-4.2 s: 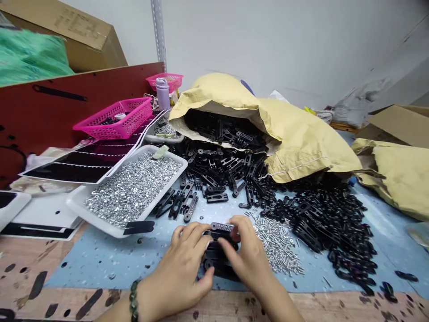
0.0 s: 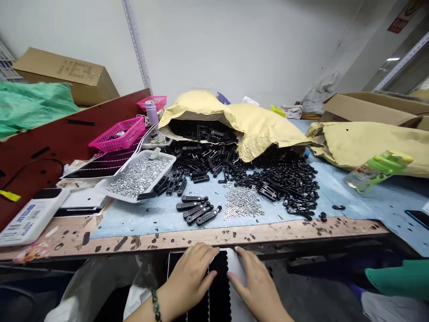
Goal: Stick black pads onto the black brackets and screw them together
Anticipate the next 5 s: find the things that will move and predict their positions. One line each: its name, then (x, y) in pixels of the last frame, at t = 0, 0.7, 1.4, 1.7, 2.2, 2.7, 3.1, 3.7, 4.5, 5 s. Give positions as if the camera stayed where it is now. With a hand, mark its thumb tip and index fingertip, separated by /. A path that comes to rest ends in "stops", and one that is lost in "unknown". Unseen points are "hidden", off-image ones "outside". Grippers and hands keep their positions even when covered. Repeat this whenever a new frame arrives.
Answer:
white sheet of black pads: (208, 288) (210, 310) (202, 311) (206, 293) stops
strip of black adhesive pads: hidden (236, 274) (236, 269) (226, 253) (201, 233) (207, 216) (207, 216) (198, 209) (195, 213) (197, 213)
left hand: (213, 270)/(223, 250) (230, 287)/(226, 284) (208, 268)/(210, 260) (214, 261)/(217, 265) (190, 241)/(197, 224) (193, 238)/(204, 222) (197, 236)/(205, 220) (179, 226)/(190, 209) (183, 234)/(193, 218) (184, 228)/(195, 213)
right hand: (235, 270)/(235, 252) (237, 290)/(242, 267) (239, 261)/(232, 271) (227, 259)/(233, 243) (208, 229)/(211, 238) (213, 208)/(217, 216) (211, 208)/(216, 216) (201, 210)/(197, 210) (199, 208)/(200, 212) (202, 209)/(203, 208)

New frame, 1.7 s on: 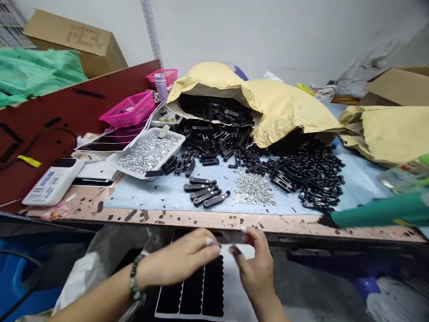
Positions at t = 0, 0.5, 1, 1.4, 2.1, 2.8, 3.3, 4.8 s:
strip of black adhesive pads: (231, 238) (207, 216) (213, 200) (214, 199) (205, 192) (202, 196) (203, 195) (198, 190)
left hand: (219, 245)/(221, 249) (195, 222)/(203, 206) (198, 219)/(210, 204) (203, 218)/(211, 203) (185, 206)/(197, 191) (188, 214)/(200, 199) (190, 209)/(201, 195) (188, 208)/(197, 192)
right hand: (232, 244)/(239, 229) (214, 212)/(217, 222) (221, 192)/(224, 201) (219, 193)/(224, 201) (208, 193)/(204, 192) (206, 190)/(207, 195) (209, 192)/(210, 191) (204, 186)/(209, 192)

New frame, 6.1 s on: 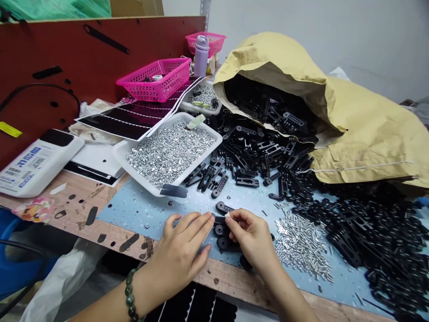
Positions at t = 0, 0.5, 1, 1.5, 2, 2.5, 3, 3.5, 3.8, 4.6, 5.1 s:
black bracket with round tip: (229, 244) (229, 244) (240, 242) (247, 292) (254, 283) (253, 295) (251, 277) (250, 251) (253, 267) (237, 251) (237, 251)
black bracket with round tip: (246, 262) (246, 262) (251, 253) (249, 300) (257, 288) (255, 299) (254, 282) (252, 257) (255, 273) (257, 253) (257, 253)
white sheet of black pads: (211, 307) (211, 307) (211, 307) (211, 307) (211, 307) (211, 307) (211, 307) (211, 307) (211, 307) (211, 307) outside
left hand: (207, 239)/(217, 220) (208, 236)/(221, 221) (225, 248)/(232, 240) (259, 280)/(262, 309) (282, 315)/(265, 302) (278, 283)/(268, 302) (259, 286)/(261, 297) (254, 283)/(252, 277) unknown
right hand: (227, 217)/(226, 221) (230, 216)/(241, 214) (254, 242)/(247, 237) (268, 281)/(250, 273) (280, 274)/(262, 272) (277, 276)/(261, 278) (280, 257)/(268, 262) (257, 278)/(267, 224) (269, 281)/(272, 238) outside outside

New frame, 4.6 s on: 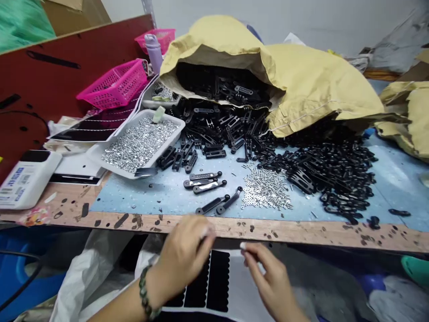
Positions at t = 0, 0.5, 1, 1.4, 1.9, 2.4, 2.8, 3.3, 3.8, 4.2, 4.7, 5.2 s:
black bracket with round tip: (204, 176) (204, 176) (204, 176) (204, 176) (204, 176) (204, 176) (204, 176) (213, 180) (212, 182) (116, 257) hidden hidden
black bracket with round tip: (199, 182) (199, 182) (199, 182) (199, 182) (199, 182) (199, 182) (199, 182) (210, 187) (209, 187) (113, 267) hidden hidden
black bracket with round tip: (208, 186) (208, 186) (208, 186) (208, 186) (208, 186) (208, 186) (208, 186) (213, 191) (212, 192) (118, 271) hidden hidden
black bracket with round tip: (212, 206) (212, 206) (212, 206) (212, 206) (212, 206) (212, 206) (212, 206) (213, 200) (213, 201) (113, 284) hidden hidden
black bracket with round tip: (229, 202) (229, 202) (229, 202) (229, 202) (229, 202) (229, 202) (229, 202) (216, 206) (216, 206) (120, 289) hidden hidden
white sheet of black pads: (206, 282) (209, 295) (193, 248) stops
black adhesive pad: hidden (220, 247) (222, 264) (229, 196) (198, 176) (199, 176) (201, 176) (210, 179) (209, 181) hidden hidden hidden
black slotted bracket: hidden hidden hidden hidden hidden hidden hidden (213, 155) (213, 155) (213, 155) (201, 171) (206, 183)
left hand: (213, 234)/(216, 229) (215, 267)/(216, 250) (214, 265)/(221, 263) (191, 219)/(199, 199) (192, 194)/(196, 178) (193, 190)/(199, 177) (196, 191)/(200, 175) (214, 207)/(204, 171) (210, 208)/(210, 180) (94, 307)/(111, 255) (173, 190)/(187, 183) (212, 181)/(210, 187)
right hand: (249, 255)/(243, 251) (244, 288)/(236, 283) (228, 270)/(230, 275) (239, 195)/(241, 206) (206, 170)/(209, 178) (208, 172)/(211, 178) (221, 177)/(229, 167) (221, 198)/(214, 183) (227, 190)/(225, 176) (211, 183)/(211, 174) (203, 177)/(204, 166) (236, 167)/(228, 165)

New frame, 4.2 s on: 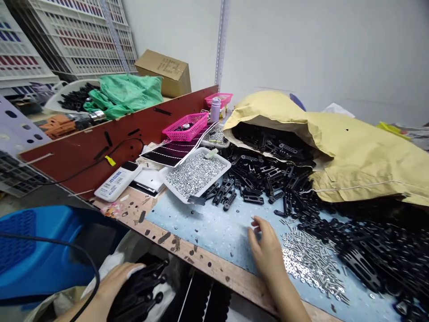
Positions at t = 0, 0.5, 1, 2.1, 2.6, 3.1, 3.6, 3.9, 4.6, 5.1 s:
black slotted bracket: (253, 199) (240, 211) (245, 225) (248, 222) (256, 234) (262, 240) (258, 237) (259, 237) (257, 246) (259, 248)
small black link: hidden hidden (272, 217) (260, 220) (267, 244) (270, 248) (265, 247) (264, 245) (264, 258) (265, 267)
left hand: (120, 317)/(147, 266) (222, 225)/(229, 221) (252, 227)/(248, 232) (253, 226)/(251, 230) (257, 235)/(264, 236) (257, 238)/(262, 239) (254, 233)/(262, 236) (255, 238)/(263, 239) (252, 247)/(258, 249) (256, 184)/(254, 169)
right hand: (250, 228)/(250, 218) (243, 219)/(246, 208) (278, 219)/(269, 215) (262, 247)/(268, 251) (268, 248)/(269, 249) (270, 252)/(267, 245) (269, 251)/(264, 246) (269, 250)/(262, 246) (268, 223)/(266, 214) (266, 219)/(259, 206)

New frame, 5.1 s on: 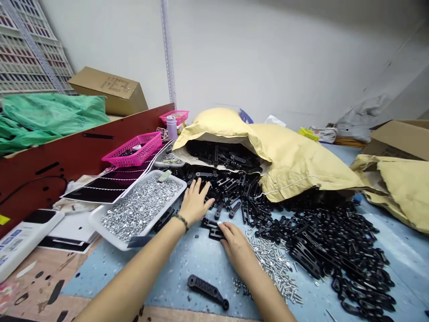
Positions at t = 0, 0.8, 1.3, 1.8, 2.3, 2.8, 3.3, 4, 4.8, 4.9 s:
black slotted bracket: hidden (222, 231) (226, 255) (229, 271) (206, 244) (206, 243) (209, 249) (210, 253) (206, 268) (206, 268)
small black link: hidden (269, 229) (232, 246) (238, 268) (220, 238) (220, 242) (222, 253) (223, 256) (222, 275) (222, 275)
black slotted bracket: hidden hidden (213, 231) (213, 231) (213, 231) (213, 231) (213, 231) (213, 231) (213, 236) (215, 242)
left hand: (213, 201)/(210, 186) (228, 233)/(224, 240) (232, 261)/(232, 258) (235, 278)/(232, 277) (216, 250)/(210, 260) (210, 247)/(212, 246) (212, 252)/(220, 251) (211, 255)/(218, 253) (208, 248)/(218, 234) (210, 245)/(219, 234)
right hand: (227, 238)/(218, 225) (274, 221)/(273, 227) (233, 234)/(229, 234) (242, 253)/(238, 247) (242, 278)/(237, 266) (225, 269)/(223, 263) (223, 256)/(217, 250) (228, 263)/(228, 257) (219, 238)/(213, 233) (227, 235)/(223, 233)

